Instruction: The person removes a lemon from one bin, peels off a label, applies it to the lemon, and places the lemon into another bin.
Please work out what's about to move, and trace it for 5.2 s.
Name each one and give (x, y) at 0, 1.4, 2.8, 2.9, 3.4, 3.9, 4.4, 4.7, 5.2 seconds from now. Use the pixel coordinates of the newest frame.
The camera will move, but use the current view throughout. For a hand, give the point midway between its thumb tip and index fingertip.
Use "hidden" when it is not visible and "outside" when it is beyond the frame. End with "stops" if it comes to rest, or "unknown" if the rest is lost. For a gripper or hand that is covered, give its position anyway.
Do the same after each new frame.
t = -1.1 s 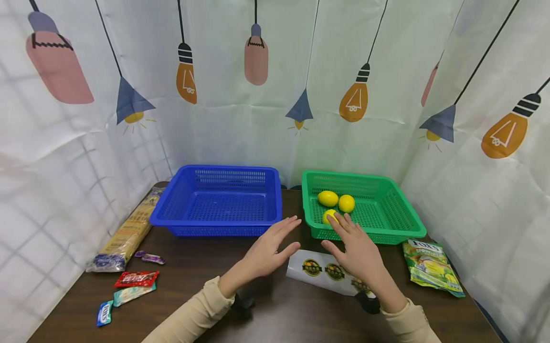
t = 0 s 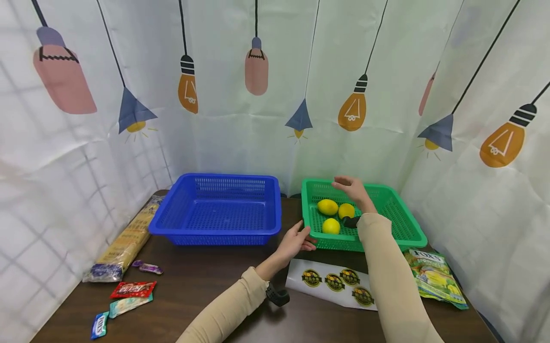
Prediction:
yellow lemon: (327, 207) (322, 207) (324, 234) (322, 251) (313, 298) (311, 305) (312, 300) stops
left hand: (298, 225) (305, 226) (304, 226) (304, 227) (295, 241) (290, 252) (291, 262) (292, 264) (294, 260)
right hand: (327, 182) (312, 207) (314, 234) (312, 251) (302, 300) (299, 307) (307, 270) (304, 267) (299, 271)

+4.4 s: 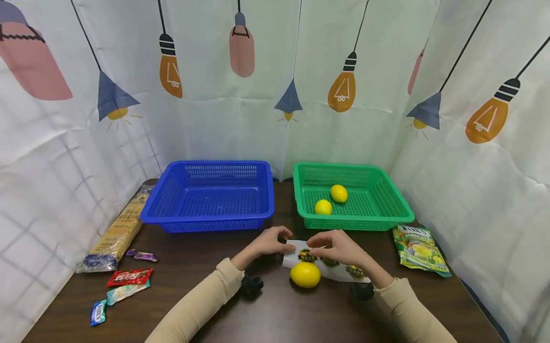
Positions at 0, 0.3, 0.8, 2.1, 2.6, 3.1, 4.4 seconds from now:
round black and gold sticker: (307, 255) (307, 255) (307, 256) (309, 272) (307, 277) (307, 279) (303, 273)
left hand: (285, 245) (286, 247) (288, 243) (289, 248) (298, 270) (299, 274) (303, 284)
right hand: (301, 252) (298, 249) (293, 254) (299, 267) (296, 274) stops

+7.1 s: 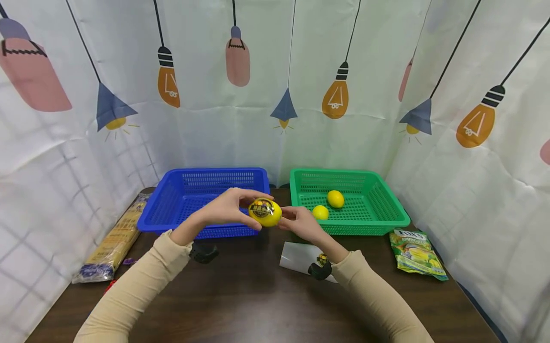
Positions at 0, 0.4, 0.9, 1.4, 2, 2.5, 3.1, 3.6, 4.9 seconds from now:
yellow lemon: (266, 212) (249, 176) (237, 187) (234, 199) stops
round black and gold sticker: (262, 209) (245, 172) (235, 183) (233, 195) stops
left hand: (258, 215) (241, 177) (228, 187) (225, 199) (231, 177) (262, 214) (282, 247) (286, 221) (298, 219)
right hand: (265, 217) (258, 211) (257, 212) (258, 212) (262, 225) (274, 265) (293, 271) (307, 210) (325, 196)

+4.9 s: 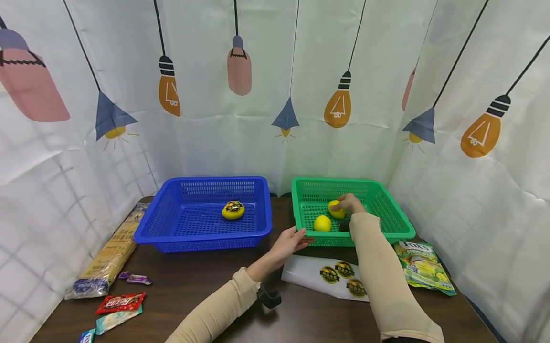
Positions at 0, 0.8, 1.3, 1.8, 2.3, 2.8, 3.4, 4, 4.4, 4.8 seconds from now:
yellow lemon: (337, 209) (330, 186) (326, 211) (312, 289) stops
round black and gold sticker: (330, 274) (330, 274) (330, 274) (330, 274) (330, 274) (330, 274) (326, 272) (325, 265) (315, 282) (314, 291)
left hand: (300, 229) (300, 230) (297, 241) (297, 259) (296, 263) (295, 261) (293, 260) (293, 257) (291, 251) (299, 276)
right hand: (327, 205) (321, 182) (316, 209) (298, 287) (300, 292) (319, 263) (316, 269) (321, 263) (311, 276) (304, 284)

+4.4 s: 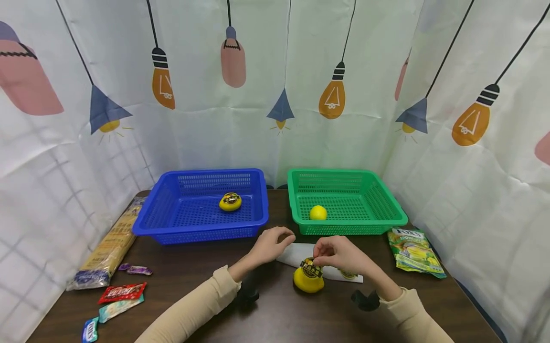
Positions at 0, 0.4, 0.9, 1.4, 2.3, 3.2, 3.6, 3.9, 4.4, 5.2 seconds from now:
yellow lemon: (308, 279) (309, 280) (309, 279) (310, 280) (308, 277) (309, 278) (304, 281) (290, 266) (246, 191) (207, 202)
round black and gold sticker: (311, 268) (309, 277) (310, 279) (310, 276) (308, 274) (309, 274) (303, 278) (288, 262) (244, 188) (207, 198)
left hand: (288, 241) (295, 265) (302, 274) (299, 275) (303, 283) (304, 283) (298, 286) (282, 268) (236, 193) (195, 202)
right hand: (307, 264) (301, 272) (299, 273) (302, 276) (294, 271) (300, 265) (299, 253) (290, 245) (263, 219) (256, 215)

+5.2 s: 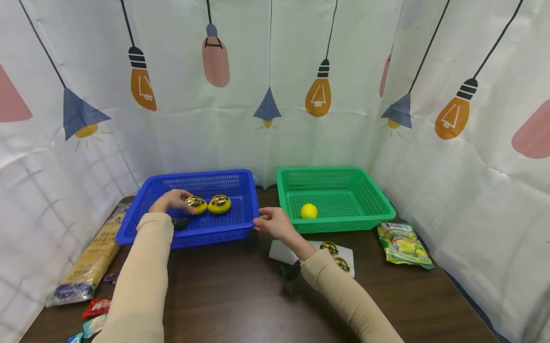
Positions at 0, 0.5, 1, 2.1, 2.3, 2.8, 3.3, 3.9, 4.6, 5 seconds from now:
yellow lemon: (308, 212) (308, 212) (308, 212) (308, 212) (308, 212) (308, 212) (308, 213) (304, 209) (308, 196) (310, 258)
left hand: (182, 206) (181, 204) (212, 191) (277, 230) (275, 219) (286, 216) (286, 216) (285, 216) (285, 216) (281, 228)
right hand: (246, 217) (247, 219) (263, 246) (309, 209) (303, 188) (289, 191) (295, 211) (292, 208) (295, 196) (296, 257)

